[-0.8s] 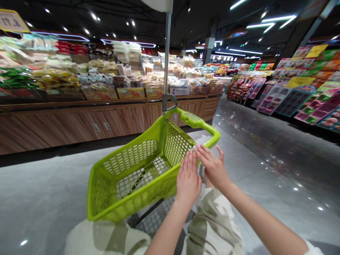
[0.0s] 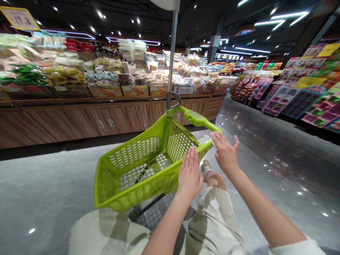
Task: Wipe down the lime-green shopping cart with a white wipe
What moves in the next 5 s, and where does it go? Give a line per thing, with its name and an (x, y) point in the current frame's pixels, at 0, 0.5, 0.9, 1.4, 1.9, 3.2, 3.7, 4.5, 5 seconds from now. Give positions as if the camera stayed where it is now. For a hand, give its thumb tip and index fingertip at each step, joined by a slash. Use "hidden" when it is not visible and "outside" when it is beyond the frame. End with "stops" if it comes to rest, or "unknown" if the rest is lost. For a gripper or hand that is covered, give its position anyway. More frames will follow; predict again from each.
white wipe: (212, 137) (209, 139) (217, 133) (213, 134) (212, 136) (214, 134) (215, 132) (203, 141) (210, 136)
right hand: (218, 150)/(208, 136) (217, 153)/(207, 137) (222, 148)/(212, 132) (219, 149)/(209, 135) (218, 150)/(208, 136) (223, 147)/(210, 135) (223, 147)/(212, 133) (215, 152)/(202, 141) (219, 150)/(207, 137)

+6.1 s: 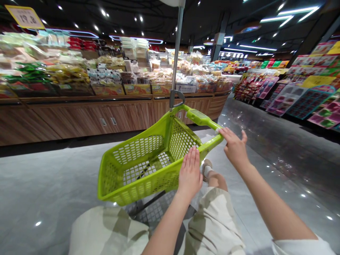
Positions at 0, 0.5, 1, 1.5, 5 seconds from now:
lime-green shopping cart: (156, 159) (156, 160) (156, 160) (156, 160) (181, 139)
white wipe: (218, 130) (217, 133) (212, 136) (210, 137) (164, 145)
right hand: (227, 144)/(217, 131) (225, 146)/(213, 134) (222, 150)/(210, 136) (221, 151)/(208, 137) (167, 161)/(157, 153)

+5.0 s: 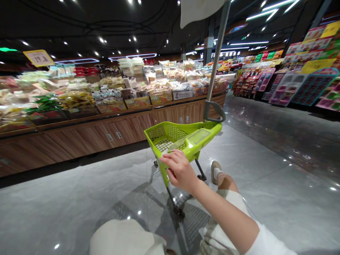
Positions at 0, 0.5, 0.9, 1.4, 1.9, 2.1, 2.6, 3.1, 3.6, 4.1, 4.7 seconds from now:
lime-green shopping cart: (180, 147) (180, 147) (180, 147) (175, 143) (175, 142) (174, 143) stops
white wipe: (164, 154) (165, 154) (163, 156) (173, 152) (170, 155) (187, 143) (187, 144) (191, 142) (189, 142) (185, 145) (171, 156)
right hand: (169, 169)/(159, 162) (169, 169)/(159, 162) (174, 173)/(159, 162) (188, 164)/(175, 152) (181, 167)/(169, 156) (196, 154)/(185, 145) (197, 155)/(186, 145) (199, 155)/(190, 142) (198, 159)/(188, 145) (196, 162)/(186, 147) (189, 169)/(175, 157)

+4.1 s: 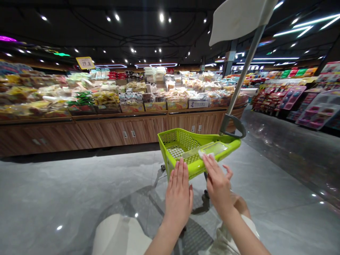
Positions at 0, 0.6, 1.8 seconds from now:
white wipe: (202, 154) (187, 163) (203, 153)
right hand: (211, 174)/(203, 157) (203, 180)/(191, 164) (210, 172)/(203, 155)

